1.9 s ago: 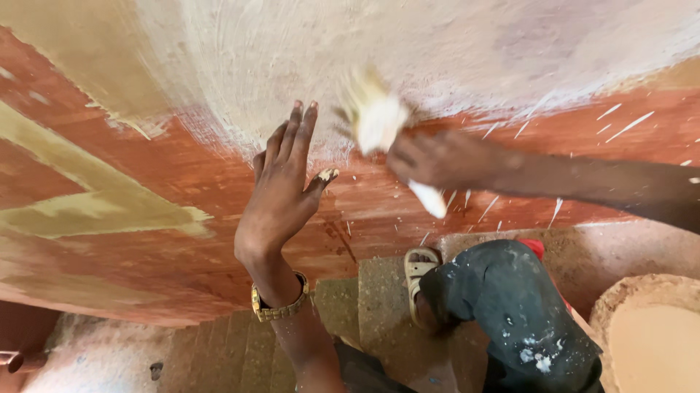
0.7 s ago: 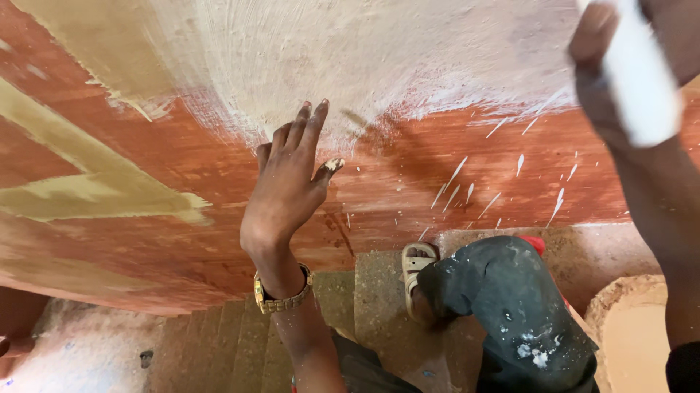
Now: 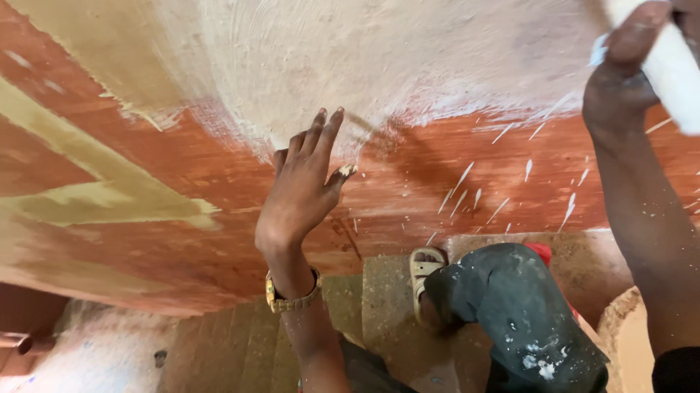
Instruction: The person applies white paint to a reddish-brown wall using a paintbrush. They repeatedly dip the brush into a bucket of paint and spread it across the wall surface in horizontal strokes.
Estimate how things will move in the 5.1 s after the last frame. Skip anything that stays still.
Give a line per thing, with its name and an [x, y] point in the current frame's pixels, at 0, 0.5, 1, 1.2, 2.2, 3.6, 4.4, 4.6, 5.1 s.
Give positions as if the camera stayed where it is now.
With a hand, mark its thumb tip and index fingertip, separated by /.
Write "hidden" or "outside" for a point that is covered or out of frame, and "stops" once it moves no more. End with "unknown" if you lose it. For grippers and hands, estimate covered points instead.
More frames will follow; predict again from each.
white-handled paintbrush: [660, 49] [399, 149] [397, 89] [390, 129] [383, 148] [386, 143] [442, 99] [395, 128] [379, 142]
left hand: [340, 175]/[335, 111] [319, 165]/[317, 107] [323, 166]/[320, 105] [331, 169]/[325, 110] [331, 173]/[321, 112] [329, 176]/[321, 116] [315, 181]/[319, 141] [318, 177]/[318, 149] [329, 177]/[318, 139]
right hand: [554, 19]/[561, 19] [415, 167]/[423, 151] [405, 144]/[414, 126] [399, 158]/[408, 136] [394, 173]/[390, 147] [408, 169]/[407, 149] [445, 143]/[449, 121] [412, 156]/[409, 140] [409, 161]/[414, 144]

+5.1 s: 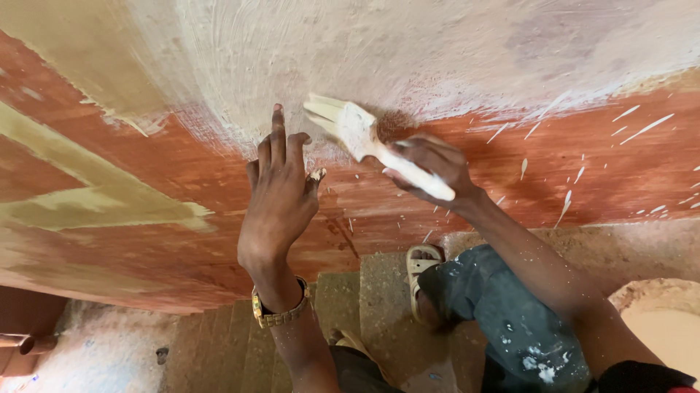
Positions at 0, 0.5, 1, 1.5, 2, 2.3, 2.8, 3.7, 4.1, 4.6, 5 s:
white-handled paintbrush: [367, 141] [374, 125] [431, 84] [431, 87] [386, 124] [431, 98] [378, 158] [476, 96] [387, 151] [383, 156] [564, 91]
left hand: [317, 177]/[305, 138] [320, 173]/[290, 99] [317, 173]/[292, 99] [311, 174]/[281, 100] [302, 176]/[276, 104] [300, 175]/[276, 107] [318, 173]/[292, 107] [297, 179]/[307, 95] [293, 174]/[300, 88] [302, 168]/[321, 85] [319, 160]/[345, 80]
right hand: [400, 159]/[404, 141] [413, 149]/[417, 135] [443, 130]/[451, 113] [433, 140]/[446, 123] [397, 168]/[400, 148] [427, 144]/[426, 132] [391, 183]/[390, 169] [434, 155]/[432, 143] [407, 163]/[400, 161] [408, 179]/[406, 167] [523, 147]/[538, 123]

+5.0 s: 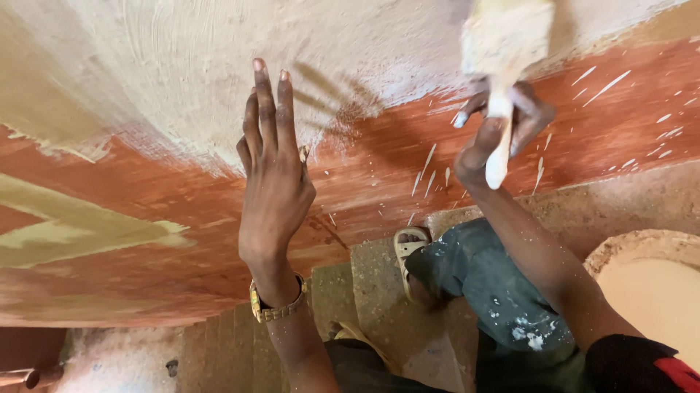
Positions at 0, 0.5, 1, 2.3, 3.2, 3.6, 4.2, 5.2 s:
white-handled paintbrush: [504, 60] [472, 71] [389, 102] [423, 68] [331, 145] [419, 69] [399, 72] [358, 113]
left hand: [276, 166]/[282, 83] [275, 163]/[283, 85] [257, 161]/[268, 94] [260, 159]/[220, 104] [242, 160]/[211, 103] [244, 181]/[222, 107] [250, 174]/[216, 104] [275, 164]/[228, 106]
right hand: [474, 122]/[486, 96] [443, 131]/[449, 113] [404, 148]/[406, 131] [399, 116]/[407, 108] [347, 174]/[338, 165] [387, 123]/[387, 112] [374, 128]/[376, 117] [362, 165]/[359, 155]

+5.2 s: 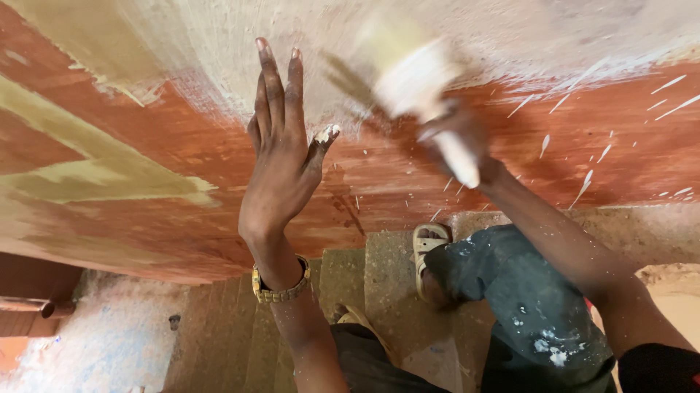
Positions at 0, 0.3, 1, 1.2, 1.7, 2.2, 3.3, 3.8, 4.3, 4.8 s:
white-handled paintbrush: [421, 93] [405, 96] [370, 150] [461, 67] [381, 124] [359, 151] [368, 147] [410, 99] [426, 74] [406, 97]
left hand: [327, 131]/[295, 58] [311, 139]/[304, 63] [297, 151]/[308, 63] [303, 148]/[309, 60] [311, 139]/[321, 50] [312, 133]/[322, 47] [310, 109]/[299, 36] [303, 115]/[298, 44] [299, 119]/[302, 45] [308, 124]/[308, 45]
right hand: [413, 149]/[412, 138] [409, 140]/[407, 130] [402, 169]/[389, 159] [435, 124]/[436, 117] [393, 158]/[387, 147] [377, 173]/[366, 159] [386, 166]/[376, 152] [398, 152]/[389, 135] [403, 135]/[399, 125] [400, 146]/[394, 133]

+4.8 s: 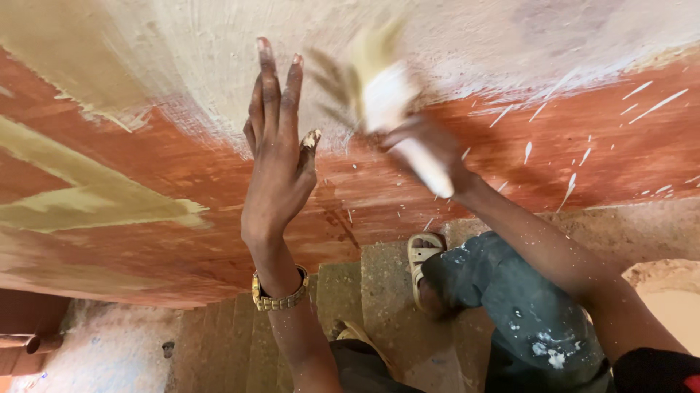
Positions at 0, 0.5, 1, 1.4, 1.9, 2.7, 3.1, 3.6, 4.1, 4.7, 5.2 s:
white-handled paintbrush: [394, 109] [476, 77] [548, 81] [454, 122] [454, 123] [563, 65] [369, 138] [358, 167] [360, 159] [547, 121] outside
left hand: [300, 138]/[298, 63] [315, 132]/[313, 58] [325, 129]/[315, 61] [322, 133]/[300, 58] [319, 128]/[285, 60] [318, 127]/[297, 58] [299, 129]/[289, 57] [309, 125]/[300, 55] [301, 123]/[307, 49] [433, 168]/[475, 104] [601, 303]/[668, 306]
right hand: [390, 156]/[384, 144] [449, 138]/[454, 124] [501, 150]/[504, 124] [460, 161]/[457, 139] [469, 157]/[459, 142] [482, 119]/[489, 104] [388, 160]/[381, 148] [383, 174]/[371, 162] [377, 189]/[369, 174] [541, 167]/[546, 152] outside

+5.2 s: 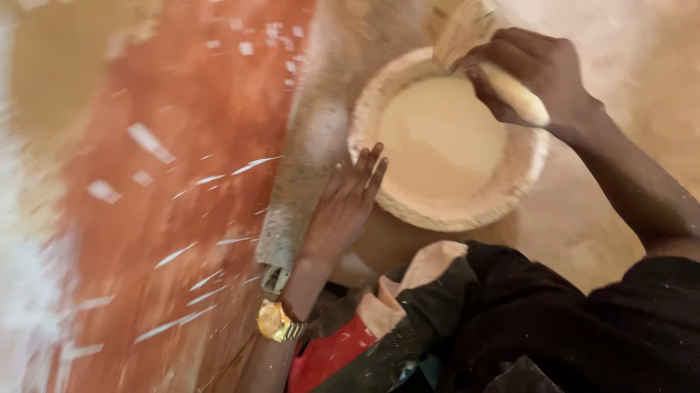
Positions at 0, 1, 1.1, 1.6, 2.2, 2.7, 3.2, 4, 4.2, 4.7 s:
white-handled paintbrush: [476, 57] [491, 126] [481, 133] [431, 130] [458, 100] [449, 101] [446, 110] [457, 83] [458, 87] [457, 76]
left hand: [364, 193]/[382, 154] [394, 191]/[399, 159] [393, 186]/[398, 154] [396, 185]/[402, 152] [393, 189]/[397, 158] [385, 197]/[391, 163] [385, 197]/[390, 164] [379, 191]/[380, 160] [373, 190]/[374, 160] [363, 183]/[369, 152]
right hand: [478, 79]/[474, 69] [480, 127]/[496, 133] [469, 139]/[484, 145] [430, 119]/[425, 133] [476, 82]/[459, 98] [467, 86]/[450, 99] [466, 94]/[450, 105] [477, 74]/[463, 82] [472, 79]/[459, 86] [473, 75]/[462, 78]

